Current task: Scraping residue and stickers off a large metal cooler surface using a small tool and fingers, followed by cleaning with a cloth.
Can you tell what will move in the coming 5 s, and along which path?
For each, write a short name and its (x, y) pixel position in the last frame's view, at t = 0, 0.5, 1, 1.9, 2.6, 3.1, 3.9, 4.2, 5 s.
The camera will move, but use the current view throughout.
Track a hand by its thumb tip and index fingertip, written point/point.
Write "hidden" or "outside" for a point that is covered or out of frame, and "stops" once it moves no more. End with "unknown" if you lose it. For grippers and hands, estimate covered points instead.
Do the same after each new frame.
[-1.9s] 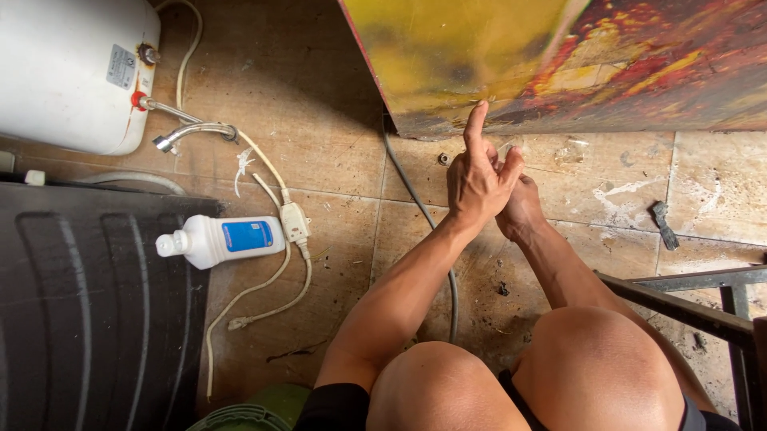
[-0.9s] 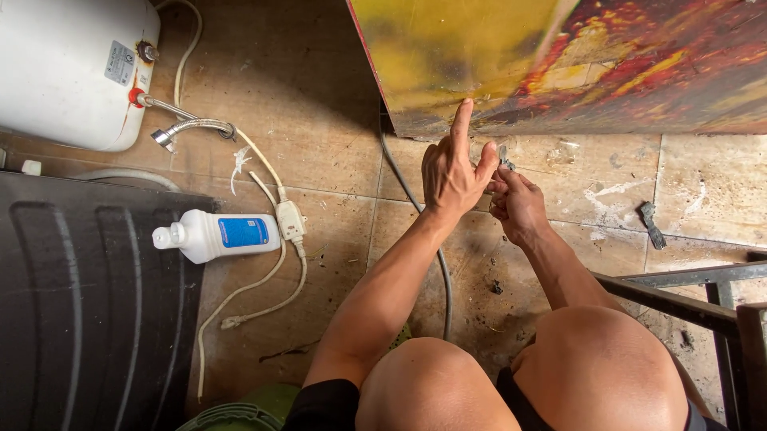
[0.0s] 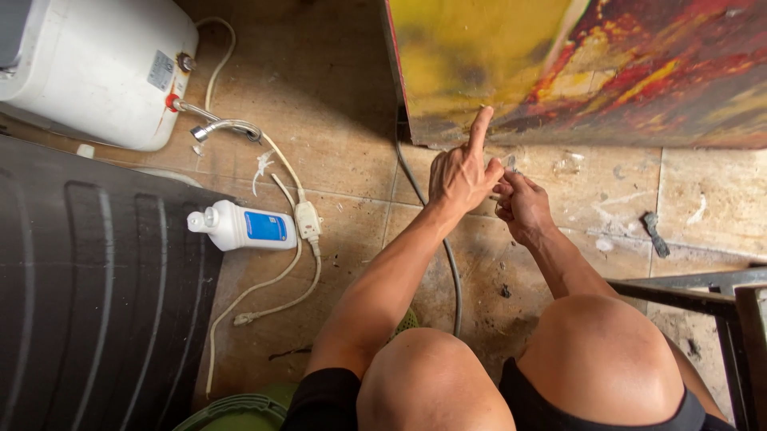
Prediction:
left hand: (496, 165)/(490, 110) (487, 146)/(478, 102) (490, 156)/(479, 118) (471, 131)/(483, 99) (455, 178)/(445, 176) (453, 181)/(445, 184) (488, 104)/(489, 107) (483, 112)/(482, 113) (484, 106)/(496, 106)
right hand: (505, 171)/(503, 177) (508, 174)/(503, 182) (508, 172)/(503, 181) (511, 162)/(506, 172) (487, 95)/(486, 112) (492, 99)/(497, 103) (491, 102)/(498, 108) (502, 93)/(502, 106) (501, 101)/(507, 108)

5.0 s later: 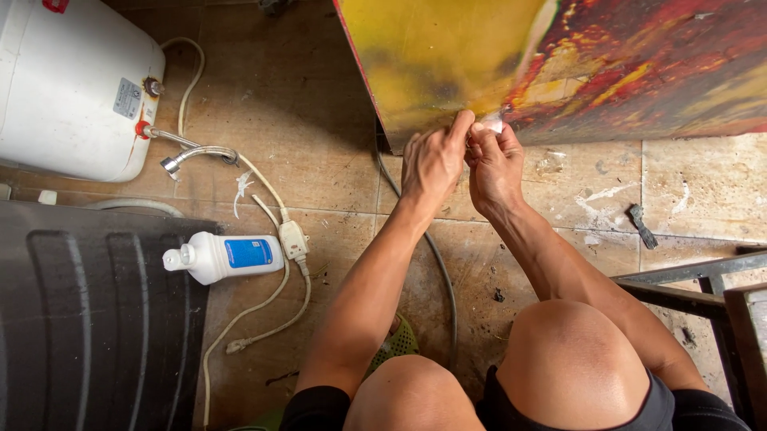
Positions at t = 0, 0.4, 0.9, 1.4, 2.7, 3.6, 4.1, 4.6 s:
small metal scraper tool: (491, 125) (498, 126) (515, 165) hidden (479, 206) hidden hidden hidden
left hand: (456, 130)/(468, 129) (472, 149)/(477, 155) (494, 187)/(493, 192) (485, 182)/(480, 172) (466, 115)/(449, 110) (436, 115)/(443, 109) (451, 114)/(439, 108) (445, 120)/(436, 113)
right hand: (473, 122)/(480, 129) (487, 137)/(492, 146) (528, 136)/(525, 162) (500, 160)/(459, 182) (471, 168)/(479, 186) (469, 177)/(468, 190) (461, 178)/(459, 193) (456, 182)/(455, 196)

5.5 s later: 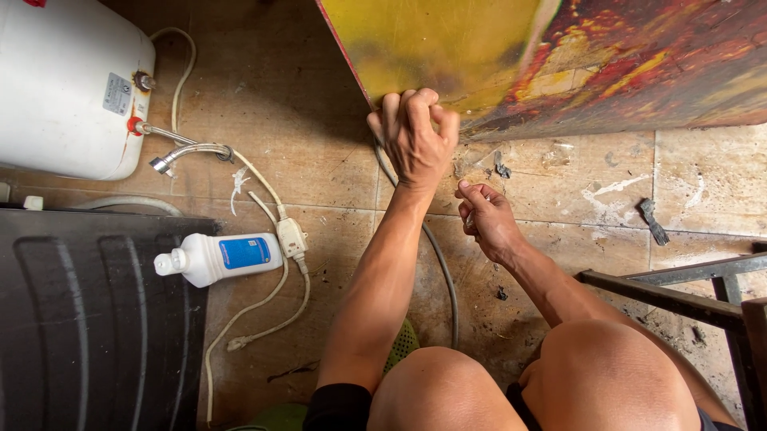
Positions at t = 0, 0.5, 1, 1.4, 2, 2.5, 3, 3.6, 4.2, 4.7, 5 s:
small metal scraper tool: hidden hidden hidden hidden hidden hidden hidden (469, 140) (535, 126) (603, 112) (651, 102)
left hand: (432, 105)/(435, 99) (457, 93)/(456, 86) (438, 96)/(455, 81) (481, 95)/(453, 105) (438, 115)/(441, 122) (455, 174)/(451, 173) (437, 152)/(435, 126) (428, 159)/(421, 150) (428, 138)/(417, 140) (476, 133)/(456, 96) (483, 156)/(465, 111)
right hand: (461, 179)/(459, 193) (463, 178)/(461, 192) (463, 177)/(461, 191) (458, 176)/(456, 190) (469, 173)/(468, 188) (458, 140)/(452, 152) (487, 108)/(472, 119) (464, 103)/(466, 112) (454, 164)/(455, 182) (536, 126)/(525, 136) (634, 62)/(625, 79)

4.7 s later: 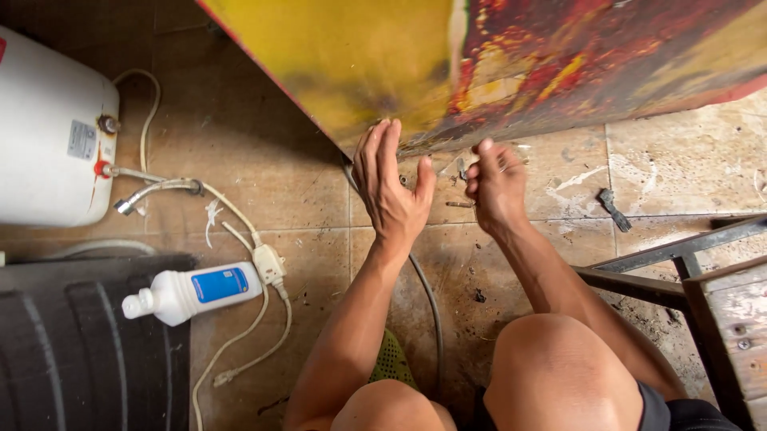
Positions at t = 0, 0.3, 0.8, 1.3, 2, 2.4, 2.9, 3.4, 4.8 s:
small metal scraper tool: (539, 125) (580, 113) (554, 100) (549, 102) (652, 54) (645, 48) (646, 54) (641, 65) (591, 148)
left hand: (424, 155)/(399, 124) (436, 175)/(411, 136) (427, 181)/(416, 155) (425, 181)/(415, 159) (426, 184)/(414, 163) (424, 184)/(412, 162) (423, 181)/(409, 163) (433, 182)/(420, 165) (443, 189)/(429, 171)
right hand: (485, 141)/(477, 150) (558, 77)/(554, 94) (533, 78)/(536, 98) (539, 81)/(532, 98) outside/(617, 40) (603, 13)/(616, 29) (604, 34)/(615, 44) (645, 4)/(596, 39) (548, 136)/(561, 143)

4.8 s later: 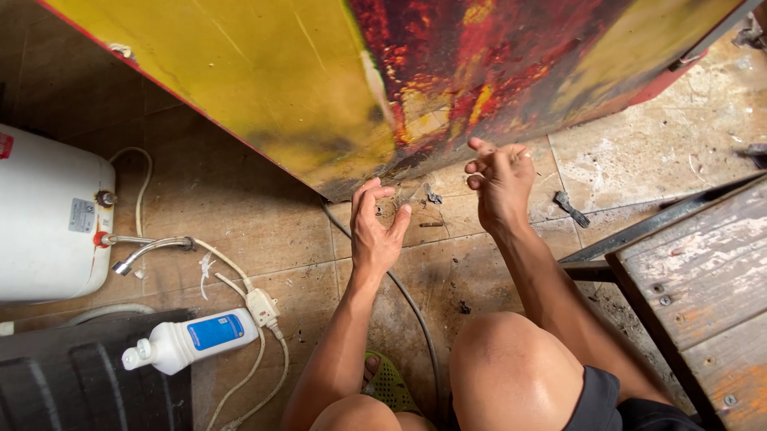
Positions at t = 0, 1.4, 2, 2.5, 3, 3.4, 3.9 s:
small metal scraper tool: (523, 154) (496, 156) (487, 154) (479, 153) (481, 131) (475, 127) (470, 122)
left hand: (406, 208)/(392, 194) (401, 220)/(390, 208) (403, 221)/(392, 210) (400, 223)/(391, 214) stops
right hand: (486, 150)/(498, 154) (526, 113)/(505, 130) (481, 150)/(481, 143) (457, 162)/(465, 151) (453, 104)/(464, 108) (455, 104)/(458, 111) (457, 108)/(460, 119)

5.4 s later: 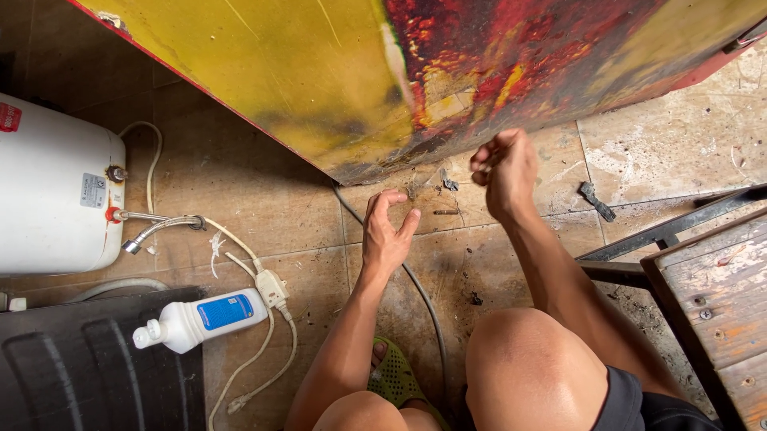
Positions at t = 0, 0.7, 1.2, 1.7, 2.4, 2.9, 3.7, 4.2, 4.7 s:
small metal scraper tool: hidden (532, 137) (507, 135) (534, 125) (488, 149) (452, 190) (448, 213) stops
left hand: (415, 213)/(404, 201) (366, 162)/(297, 123) (379, 161)/(308, 118) (369, 152)/(309, 118) (373, 158)/(308, 123) (378, 200)/(343, 154) (397, 185)/(352, 154) (399, 187)/(357, 154) (401, 202)/(374, 165)
right hand: (503, 135)/(495, 142) (511, 115)/(520, 108) (490, 115)/(494, 106) (520, 101)/(532, 92) (471, 129)/(476, 127) (428, 186)/(431, 188) (425, 207)/(429, 211) stops

